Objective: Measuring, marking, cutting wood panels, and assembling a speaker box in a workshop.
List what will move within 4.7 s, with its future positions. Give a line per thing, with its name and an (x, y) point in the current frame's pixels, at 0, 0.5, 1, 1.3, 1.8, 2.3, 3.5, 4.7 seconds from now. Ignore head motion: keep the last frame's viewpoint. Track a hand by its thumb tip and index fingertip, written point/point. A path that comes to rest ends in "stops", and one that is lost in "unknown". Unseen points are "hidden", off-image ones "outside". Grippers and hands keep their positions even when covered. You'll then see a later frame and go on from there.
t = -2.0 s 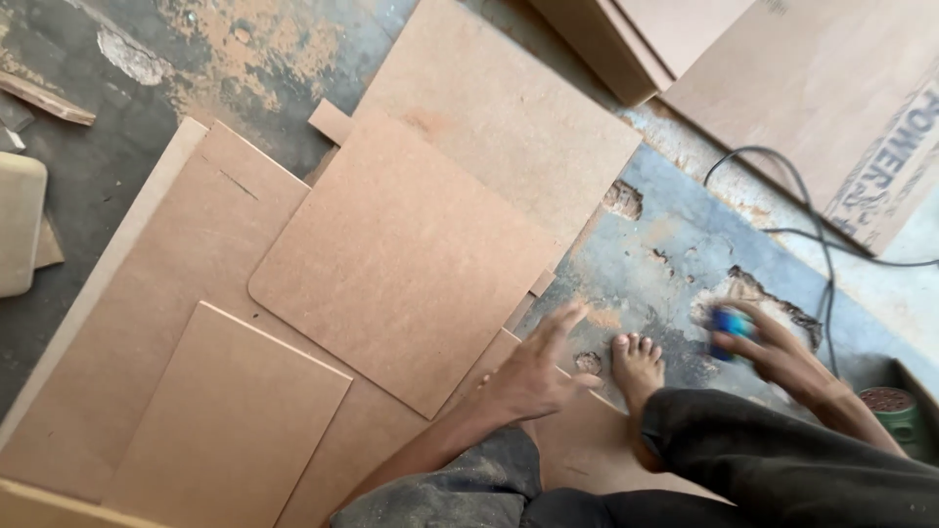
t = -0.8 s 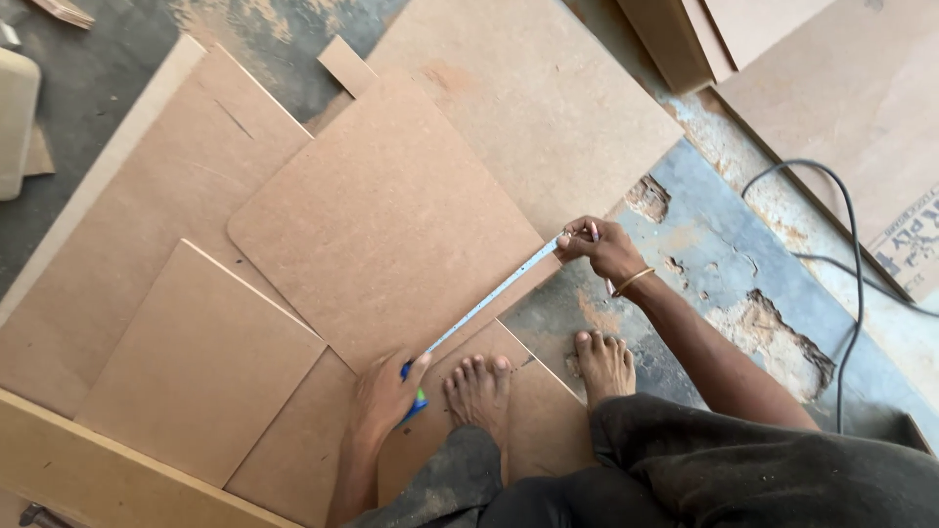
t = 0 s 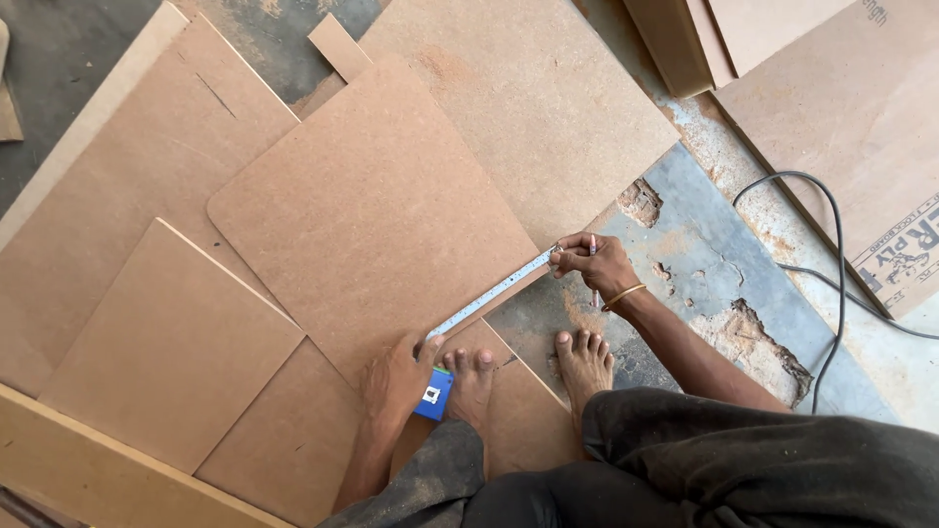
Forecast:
blue tape measure: (433, 393) (459, 376) (455, 377) (454, 377) (455, 376) (456, 377) stops
pink pencil: (594, 267) (592, 258) (590, 253) (618, 252) (626, 264) (614, 260) (573, 278) (562, 206)
left hand: (437, 338)/(421, 352) (456, 315)/(446, 328) (455, 320)/(447, 330) (452, 319)/(446, 331) (453, 317)/(444, 336) (453, 320)/(445, 331) stops
right hand: (557, 254)/(558, 250) (551, 257)/(553, 254) (551, 258)/(552, 255) (605, 239)/(596, 216) (593, 251)/(576, 258) (573, 248)/(572, 247) (542, 279)/(535, 269) (525, 201)/(515, 184)

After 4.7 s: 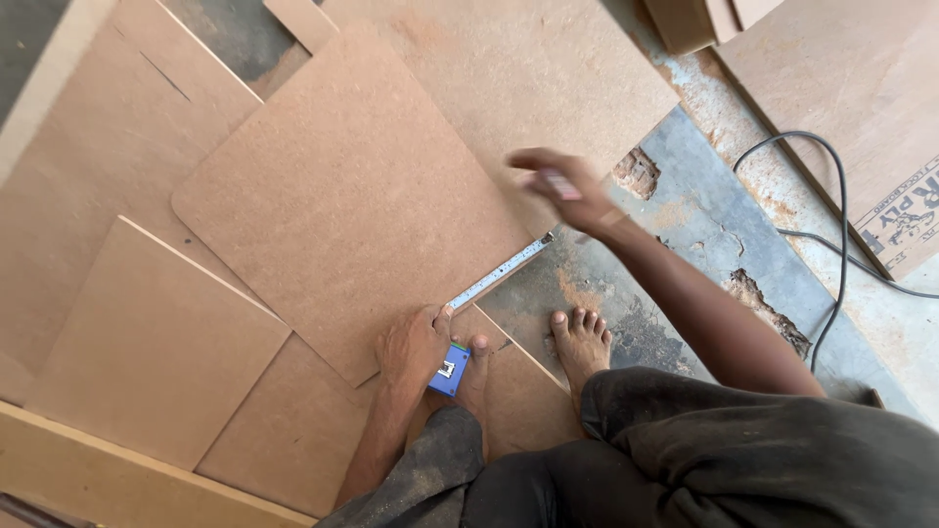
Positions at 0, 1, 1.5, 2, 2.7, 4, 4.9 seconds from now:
blue tape measure: (449, 370) (301, 139) (297, 119) (297, 122) (293, 132) (292, 138) (284, 100)
pink pencil: (559, 183) outside outside outside outside outside (552, 120)
left hand: (447, 309)/(439, 321) (302, 87)/(290, 89) (301, 71)/(293, 64) (294, 71)/(287, 63) (287, 77)/(281, 71) (285, 82)/(282, 73) (293, 88)/(284, 85)
right hand: (520, 178)/(510, 160) outside outside outside outside outside (525, 116)/(524, 117)

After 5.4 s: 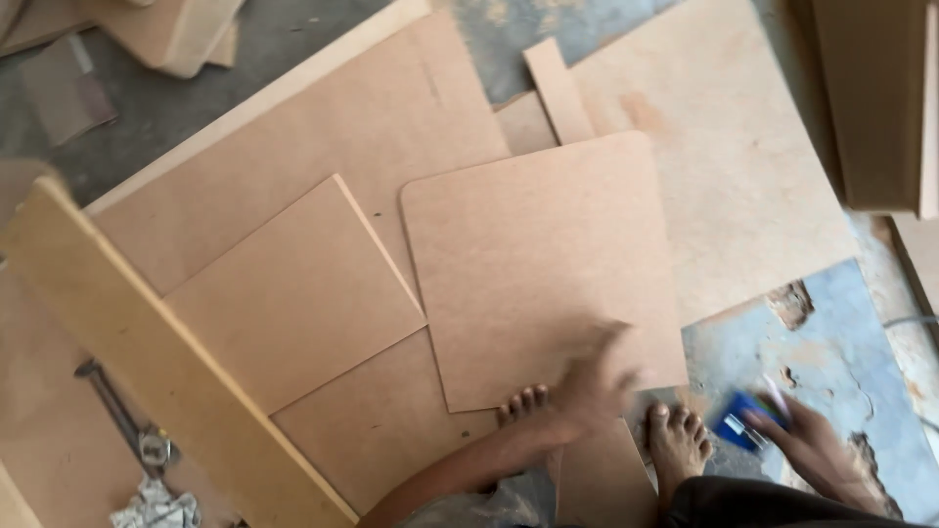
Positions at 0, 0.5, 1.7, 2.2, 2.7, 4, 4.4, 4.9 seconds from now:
pink pencil: (775, 393) hidden (744, 485) stops
rectangular MDF panel: (298, 293) (303, 283) (410, 223) (391, 212) (394, 213) (449, 216) stops
narrow MDF strip: (559, 92) (559, 92) (559, 92) (556, 216) (551, 207) stops
left hand: (631, 381)/(617, 347) (413, 277)/(410, 243) (424, 418)/(418, 408) (365, 314)/(309, 296) (352, 319)/(304, 303) (394, 338)/(357, 334) (391, 339)/(367, 339) (392, 341)/(367, 340)
right hand: (747, 422)/(747, 398) (695, 376)/(710, 345) (555, 337)/(571, 307) (520, 303)/(562, 276) (488, 336)/(495, 306) (574, 295)/(580, 283) (551, 312)/(555, 299) (554, 312)/(557, 301)

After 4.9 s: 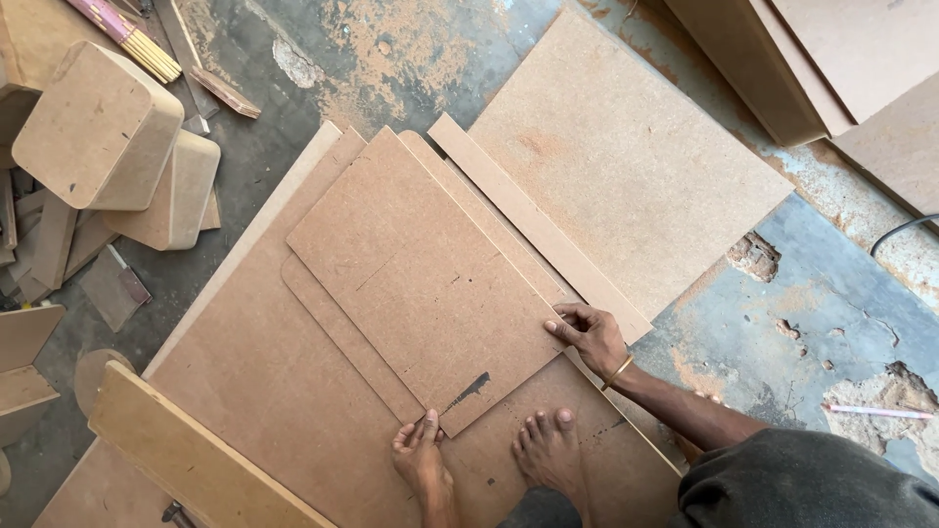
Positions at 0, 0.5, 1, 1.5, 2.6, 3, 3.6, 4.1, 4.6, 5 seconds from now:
rectangular MDF panel: (424, 282) (422, 281) (423, 279) (421, 282) (402, 340) (402, 340) (399, 299) stops
green circular saw: hidden hidden hidden hidden outside outside (678, 271) (641, 294) (629, 307) (626, 308)
left hand: (430, 415)/(411, 424) (427, 417)/(410, 428) (427, 417)/(409, 429) (427, 418)/(408, 429) (339, 347)/(298, 345) (286, 233)/(256, 219) (340, 162)/(344, 174) (356, 172)/(349, 186) (365, 179)/(351, 181) (355, 170)/(354, 183)
right hand: (550, 326)/(554, 314) (549, 328)/(554, 314) (552, 328)/(553, 312) (553, 325)/(552, 315) outside outside (738, 275)/(699, 280) (651, 315)/(647, 326) (636, 318)/(633, 330) (630, 330)/(629, 341)

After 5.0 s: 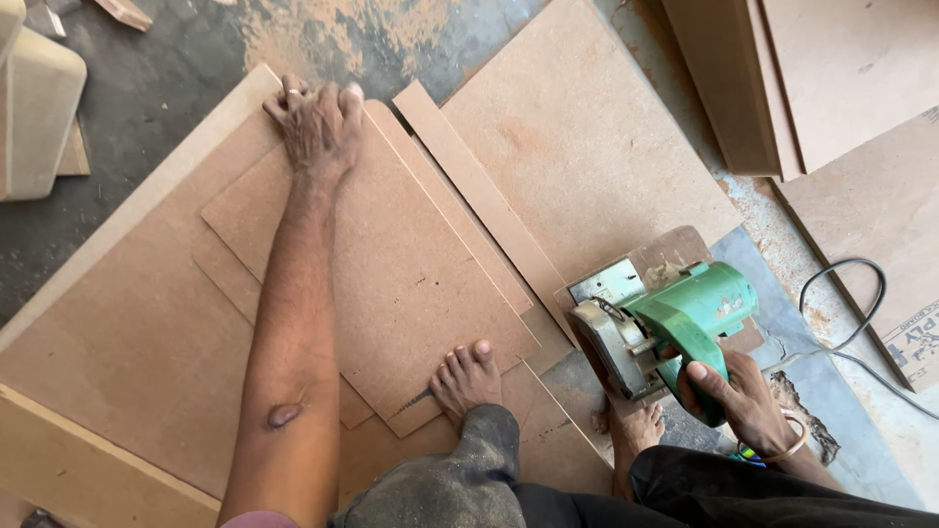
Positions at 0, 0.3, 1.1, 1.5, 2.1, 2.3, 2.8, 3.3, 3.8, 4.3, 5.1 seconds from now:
rectangular MDF panel: (373, 267) (367, 255) (373, 237) (380, 223) (387, 223) (378, 226) (391, 217) (382, 213) (381, 209) (385, 205) (392, 241)
green circular saw: (665, 326) (657, 322) (647, 331) (648, 340) (670, 318) (682, 233) (720, 201) stops
left hand: (355, 93)/(343, 107) (344, 73)/(340, 94) (355, 52)/(349, 75) (373, 35)/(361, 59) (379, 32)/(364, 50) (371, 32)/(348, 32) (383, 19)/(373, 23) (383, 18)/(369, 20) (390, 12)/(374, 14) (392, 8)/(378, 11) (388, 39)/(374, 36)
right hand: (694, 359)/(667, 360) (696, 367)/(668, 368) (672, 386)/(650, 367) (670, 377)/(663, 393) (664, 284)/(659, 298) (670, 168)/(673, 193) (559, 282)/(572, 278) (525, 291)/(525, 277) (524, 292)/(522, 277) (529, 290)/(527, 274) (529, 306)/(529, 293)

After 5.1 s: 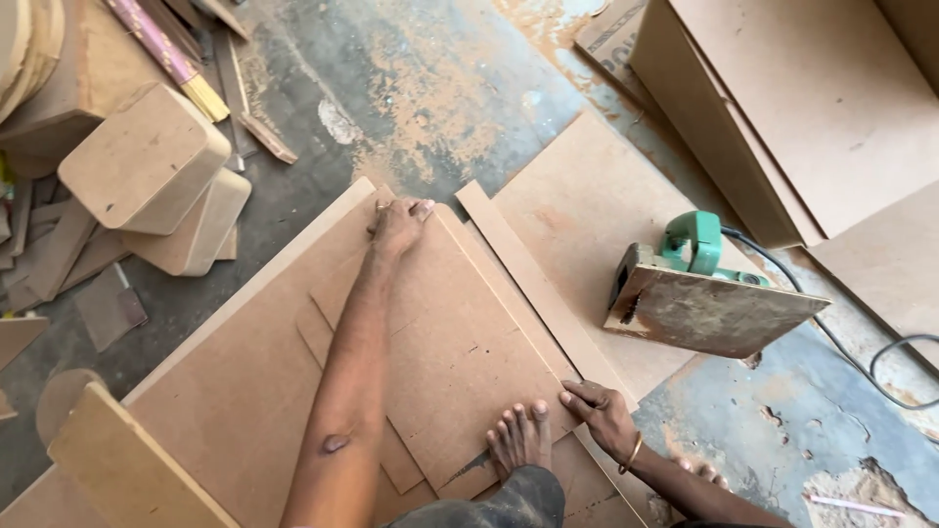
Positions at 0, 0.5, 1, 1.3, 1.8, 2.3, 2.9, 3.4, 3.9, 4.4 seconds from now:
rectangular MDF panel: (440, 352) (439, 351) (438, 352) (448, 338) (470, 364) (463, 346) (467, 345) stops
green circular saw: (700, 287) (700, 287) (700, 287) (700, 287) (700, 287) (697, 326) (712, 327) (679, 329) (716, 323) (724, 312)
left hand: (430, 201)/(421, 201) (426, 202)/(416, 203) (431, 197)/(424, 200) (427, 198)/(420, 201) (431, 223)/(428, 222) (441, 217)/(435, 218) stops
right hand: (565, 395)/(565, 385) (565, 393)/(563, 382) (572, 389)/(572, 376) (587, 386)/(584, 372) (674, 181)/(708, 185) (700, 279)/(700, 289) (737, 374)/(746, 377) (697, 375)/(705, 375) (740, 362)/(739, 362) (747, 338)/(746, 346)

